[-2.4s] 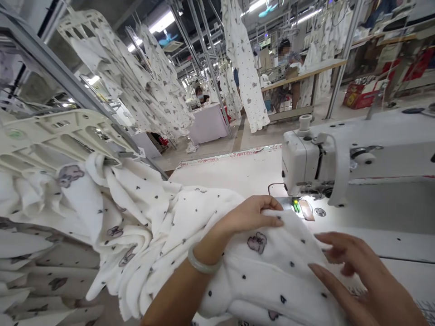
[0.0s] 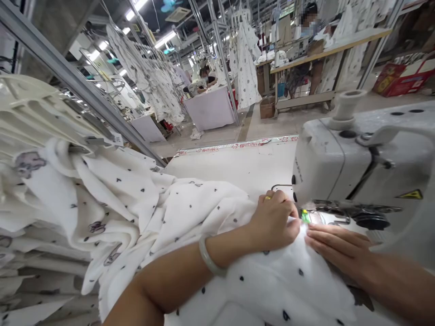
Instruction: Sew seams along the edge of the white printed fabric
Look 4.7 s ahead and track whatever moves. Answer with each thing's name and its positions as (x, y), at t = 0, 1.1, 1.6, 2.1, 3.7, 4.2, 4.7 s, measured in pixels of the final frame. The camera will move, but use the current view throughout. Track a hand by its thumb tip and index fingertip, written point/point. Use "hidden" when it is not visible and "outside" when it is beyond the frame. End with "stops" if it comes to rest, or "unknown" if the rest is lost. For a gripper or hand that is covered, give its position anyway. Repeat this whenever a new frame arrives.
left hand: (297, 222)/(294, 224) (292, 224)/(296, 217) (259, 262)/(269, 218) (275, 243)/(278, 252) (301, 293)/(315, 269) (296, 243)/(306, 229) (297, 257)/(308, 245)
right hand: (337, 254)/(301, 239) (361, 254)/(319, 249) outside/(298, 321) outside (333, 280)/(315, 260) (349, 283)/(333, 268) outside

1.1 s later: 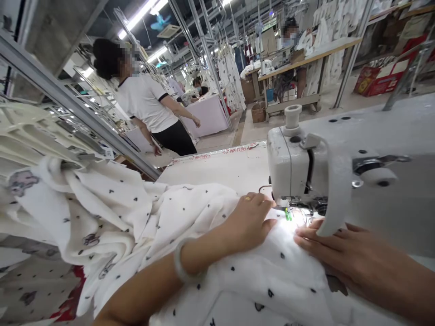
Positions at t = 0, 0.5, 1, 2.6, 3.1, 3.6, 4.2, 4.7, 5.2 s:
white bear-print fabric garment: (173, 231) (174, 228) (175, 237) (169, 240) (167, 234) (169, 239) (166, 238) (166, 233) (165, 231)
left hand: (275, 222)/(279, 216) (247, 262)/(256, 219) (255, 241)/(259, 250) (286, 288)/(298, 264) (282, 241)/(290, 226) (281, 254)/(291, 241) (285, 261)/(296, 247) (281, 242)/(293, 233) (288, 246)/(292, 244)
right hand: (333, 245)/(298, 243) outside/(281, 314) outside (311, 271)/(296, 255) (323, 272)/(311, 260) (326, 315)/(326, 318) (310, 263)/(292, 240) (320, 270)/(304, 261) (312, 270)/(306, 273)

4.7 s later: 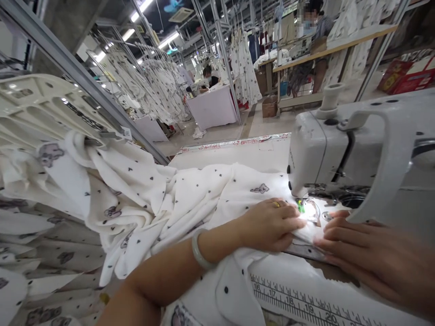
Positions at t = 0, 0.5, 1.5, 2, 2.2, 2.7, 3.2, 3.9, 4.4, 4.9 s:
left hand: (291, 232)/(304, 225) (299, 235)/(302, 234) (294, 228)/(296, 226) (295, 229)/(297, 226) (296, 231)/(296, 227) (299, 231)/(292, 235) (303, 233)/(295, 231) (302, 228)/(298, 229) (296, 227)/(299, 228) (294, 229)/(298, 226)
right hand: (334, 258)/(316, 249) (324, 259)/(316, 262) (322, 253)/(311, 242) (330, 250)/(308, 234) (323, 251)/(304, 234) (314, 247)/(302, 233) (320, 249)/(304, 232) (310, 245)/(303, 228) (305, 221)/(314, 231) (343, 234)/(305, 228)

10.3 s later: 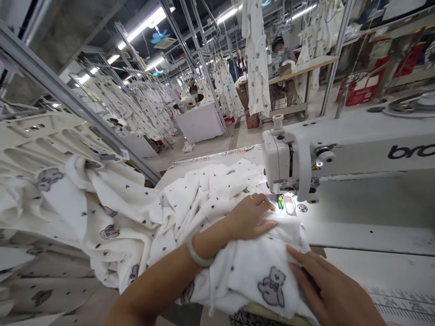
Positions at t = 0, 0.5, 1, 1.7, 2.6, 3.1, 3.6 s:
white bear-print fabric garment: (184, 222) (183, 223) (181, 225) stops
left hand: (276, 225)/(272, 217) (294, 237)/(286, 219) (290, 239)/(272, 223) (285, 238)/(276, 225) (285, 228)/(286, 230) (287, 232)/(288, 226) (287, 231)/(291, 232)

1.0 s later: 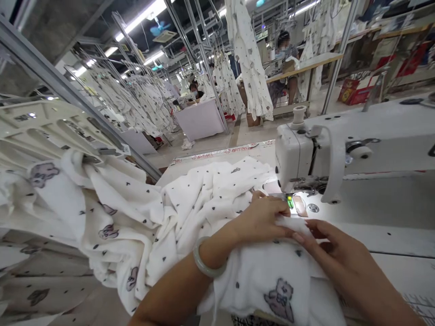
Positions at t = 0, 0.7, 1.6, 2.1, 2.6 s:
left hand: (305, 241)/(283, 224) (304, 241)/(290, 226) (302, 229)/(302, 231) (304, 233)/(303, 227) (304, 233)/(307, 234)
right hand: (298, 233)/(300, 230) (299, 233)/(298, 229) (301, 236)/(307, 240) (306, 234)/(298, 229) (306, 243)/(310, 239)

